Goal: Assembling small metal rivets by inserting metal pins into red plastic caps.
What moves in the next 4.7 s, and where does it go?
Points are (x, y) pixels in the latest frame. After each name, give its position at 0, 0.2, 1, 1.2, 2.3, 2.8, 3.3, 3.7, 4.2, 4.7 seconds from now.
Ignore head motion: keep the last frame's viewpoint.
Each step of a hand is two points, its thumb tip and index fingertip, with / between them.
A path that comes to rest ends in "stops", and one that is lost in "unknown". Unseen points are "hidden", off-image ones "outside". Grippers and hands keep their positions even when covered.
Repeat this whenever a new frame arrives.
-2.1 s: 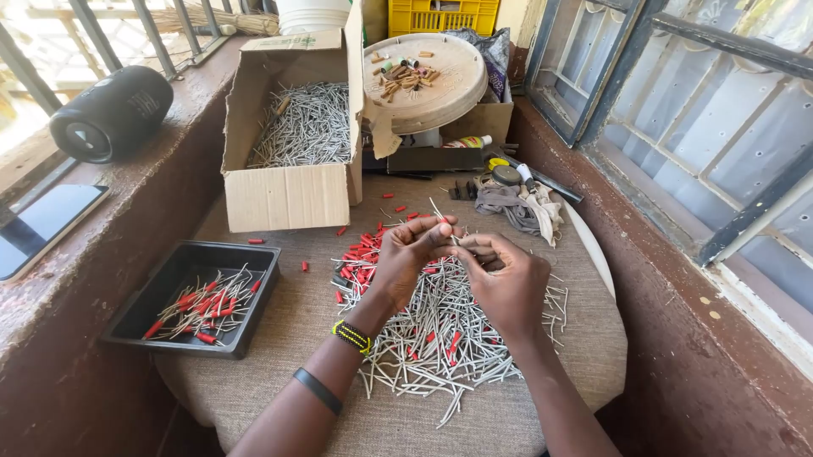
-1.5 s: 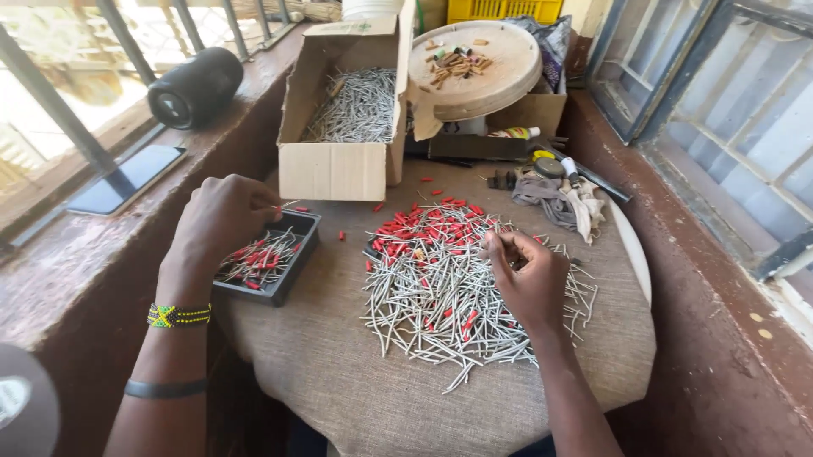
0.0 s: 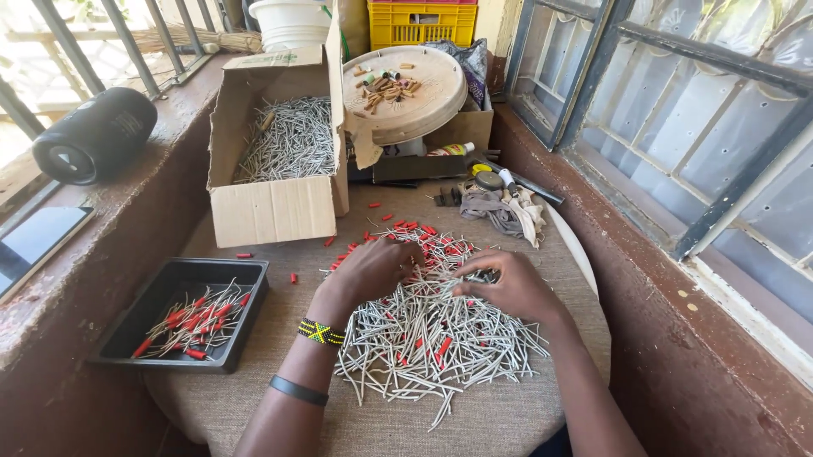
red plastic cap: hidden hidden (429, 248) hidden hidden (436, 243) (438, 240) (425, 231) (435, 242) (438, 242)
small bunch of metal pins: hidden hidden (459, 257) hidden hidden (475, 241) (475, 239) (476, 251) (463, 244) (465, 247)
left hand: (406, 275)/(412, 268) (399, 266)/(401, 263) (410, 284)/(413, 282) (413, 280)/(411, 279) (439, 253)/(437, 241) (438, 250)/(434, 237) (438, 247)/(434, 237) (425, 235)/(420, 231) (433, 245)/(434, 234) (434, 245)/(437, 239)
right hand: (453, 292)/(455, 279) (477, 253)/(478, 251) (469, 258)/(459, 244) (470, 265)/(463, 245) (479, 252)/(473, 247) (503, 240)/(504, 228) (500, 240)/(501, 226) (489, 245)/(487, 233) (486, 248)/(485, 240) (484, 250)/(485, 240)

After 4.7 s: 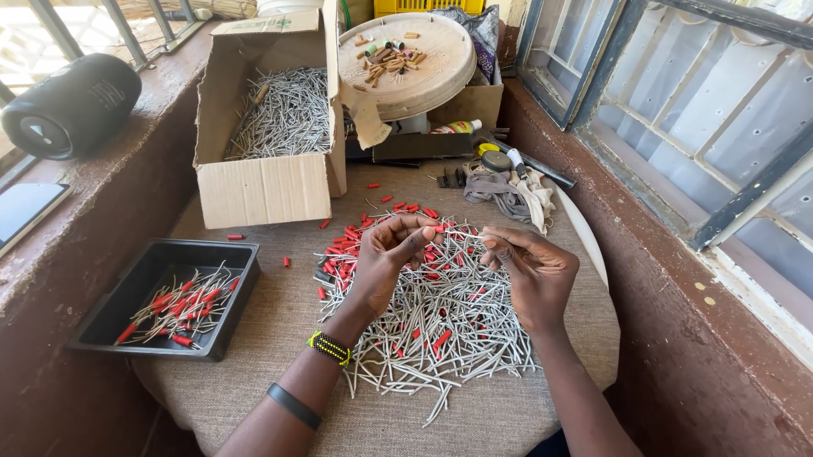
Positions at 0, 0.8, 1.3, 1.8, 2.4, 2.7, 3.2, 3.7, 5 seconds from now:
red plastic cap: (437, 228) (457, 246) (419, 221) (434, 231) (438, 236) (435, 234) (433, 230) (444, 249) (415, 216)
grey metal pin: hidden hidden hidden (471, 235) (472, 237) (470, 238) (461, 235) (466, 246) (436, 208)
left hand: (433, 231)/(436, 225) (455, 249)/(456, 243) (414, 224)/(419, 218) (428, 234)/(433, 226) (433, 237)/(437, 231) (431, 235)/(434, 227) (429, 231)/(432, 226) (439, 246)/(449, 247) (407, 216)/(416, 234)
right hand: (487, 238)/(488, 228) (476, 248)/(476, 237) (459, 290)/(454, 285) (496, 235)/(496, 232) (495, 233)/(492, 238) (499, 236)/(492, 237) (482, 243)/(482, 239) (486, 241)/(476, 238) (398, 310)/(399, 310)

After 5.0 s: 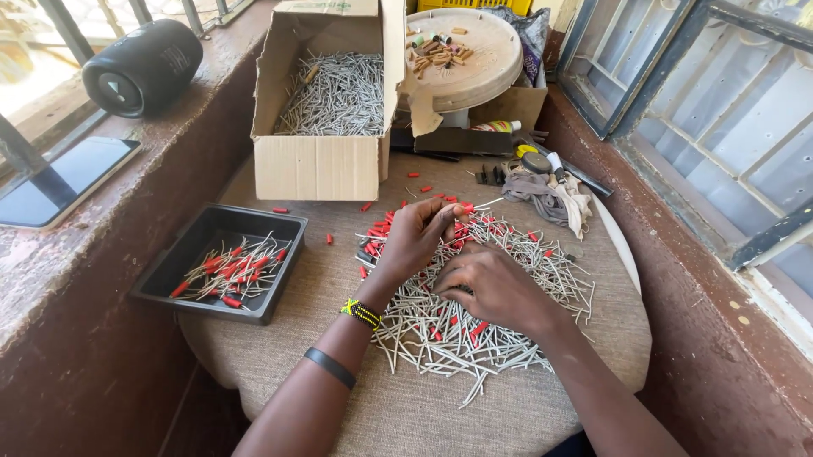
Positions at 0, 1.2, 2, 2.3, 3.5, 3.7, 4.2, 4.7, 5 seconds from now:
red plastic cap: (466, 208) (492, 235) (493, 237) (495, 239) (489, 240) (483, 235) hidden hidden hidden
grey metal pin: (488, 203) (510, 231) (512, 232) (513, 234) (501, 226) (500, 227) hidden hidden hidden
left hand: (459, 208)/(464, 226) (484, 233)/(492, 243) (483, 233)/(493, 240) (486, 235)/(495, 243) (483, 241)/(492, 249) (482, 241)/(489, 244) (225, 245)/(212, 244) (400, 221)/(409, 227) (392, 225)/(397, 215)
right hand: (438, 299)/(439, 299) (522, 234)/(524, 234) (528, 236)/(531, 233) (526, 236)/(529, 233) (499, 233)/(500, 229) (500, 237)/(503, 231) (497, 245)/(495, 245) (470, 284)/(463, 266) (467, 296)/(460, 270)

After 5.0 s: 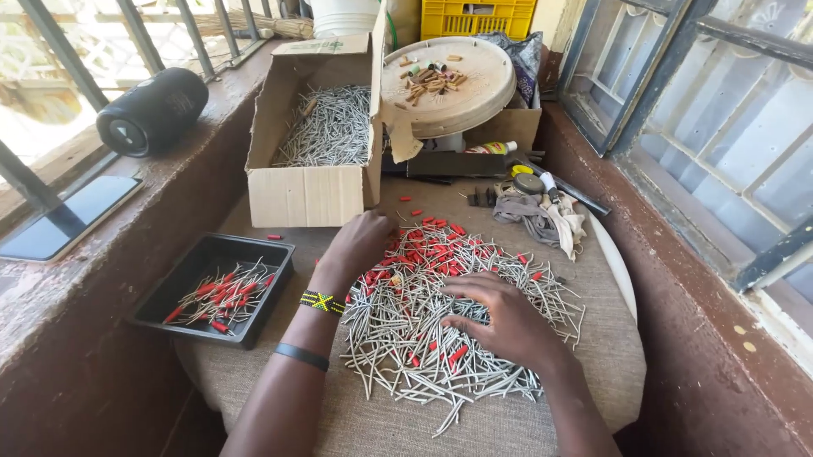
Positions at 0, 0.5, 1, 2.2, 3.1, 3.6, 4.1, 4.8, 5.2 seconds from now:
red plastic cap: hidden hidden hidden hidden (436, 225) (438, 225) (439, 224) (454, 236) (455, 237)
left hand: (385, 248)/(390, 237) (392, 226)/(405, 232) (423, 238)/(429, 228) (440, 245)/(445, 233) (439, 226)/(444, 220) (432, 219)/(441, 215) (433, 220)/(440, 216) (448, 231)/(452, 230) (449, 228)/(450, 234)
right hand: (446, 319)/(443, 293) (473, 350)/(461, 298) (401, 355)/(396, 299) (448, 333)/(429, 290) (467, 267)/(457, 269) (488, 265)/(478, 259) (486, 267)/(478, 262) (491, 257)/(484, 247) (493, 257)/(487, 246)

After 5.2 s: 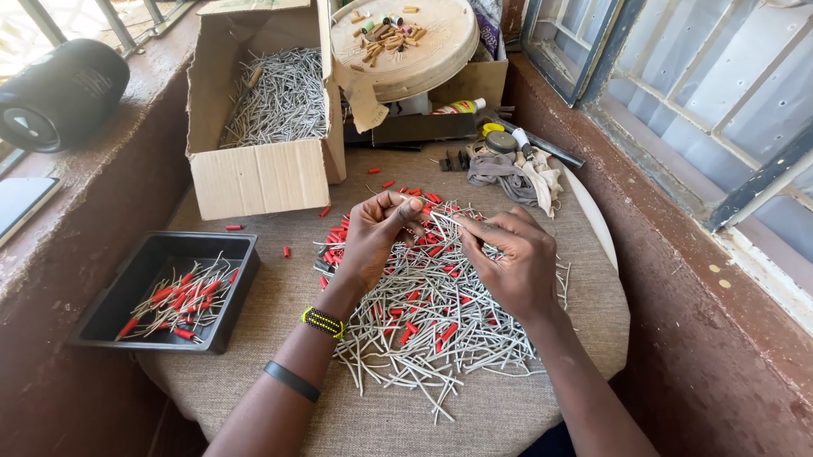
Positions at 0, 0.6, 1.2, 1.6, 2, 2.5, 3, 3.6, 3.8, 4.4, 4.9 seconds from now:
red plastic cap: (426, 209) (442, 217) (429, 207) (435, 206) (436, 207) (416, 194) (448, 211) (439, 209) (438, 211) (439, 210) (450, 211)
grey metal pin: (429, 213) (441, 209) (428, 210) (430, 201) (431, 208) (415, 197) (446, 213) (439, 217) (446, 221) (452, 220) (461, 218)
grey metal pin: (450, 220) (442, 234) (445, 222) (444, 223) (444, 224) (456, 214) (466, 222) (465, 228) (453, 219) (457, 218) (467, 218)
left hand: (418, 201)/(420, 207) (450, 212)/(446, 206) (428, 197)/(425, 195) (434, 196)/(433, 187) (437, 202)/(437, 192) (414, 188)/(412, 180) (447, 210)/(444, 207) (439, 204)/(432, 193) (439, 203)/(432, 195) (433, 200)/(428, 205) (446, 206)/(446, 211)
right hand: (468, 228)/(460, 216) (453, 238)/(439, 244) (460, 231)/(448, 231) (457, 235)/(440, 250) (450, 243)/(435, 247) (448, 236)/(433, 230) (452, 227)/(458, 215) (458, 228)/(467, 227) (457, 224)/(462, 224) (462, 224)/(465, 222) (472, 220)/(475, 217)

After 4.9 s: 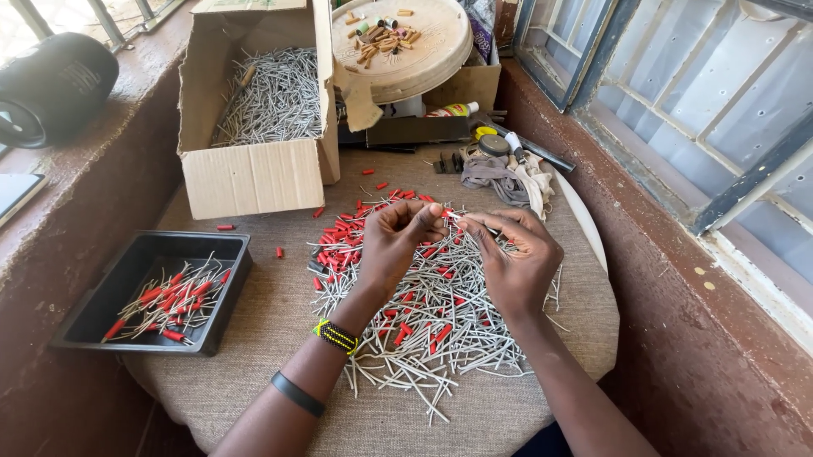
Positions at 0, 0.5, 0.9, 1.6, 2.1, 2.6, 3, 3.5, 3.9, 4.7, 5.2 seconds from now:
red plastic cap: (445, 212) (444, 212) (439, 210) (423, 202) (399, 193) (398, 192) (419, 202) (430, 210) (433, 213) (438, 214) (429, 213)
grey metal pin: (456, 220) (455, 222) (451, 218) (446, 213) (418, 199) (416, 199) (440, 211) (447, 220) (450, 222) (440, 222) (446, 228)
grey metal pin: hidden hidden hidden hidden hidden hidden (446, 210) (448, 216) (451, 216) (448, 234) (450, 226)
left hand: (441, 208)/(441, 212) (438, 206)/(442, 212) (433, 203)/(439, 210) (414, 193)/(419, 198) (393, 182)/(396, 193) (393, 181)/(397, 192) (415, 191)/(419, 207) (428, 204)/(430, 211) (430, 205)/(431, 212) (438, 213)/(442, 214) (436, 213)/(445, 225)
right hand: (467, 221)/(470, 219) (461, 223)/(467, 220) (467, 220)/(471, 218) (470, 222)/(470, 220) (426, 282)/(420, 278) (432, 281)/(423, 276) (459, 225)/(460, 213) (468, 219)/(459, 216) (474, 214)/(463, 213) (450, 231)/(450, 221) (452, 236)/(456, 217)

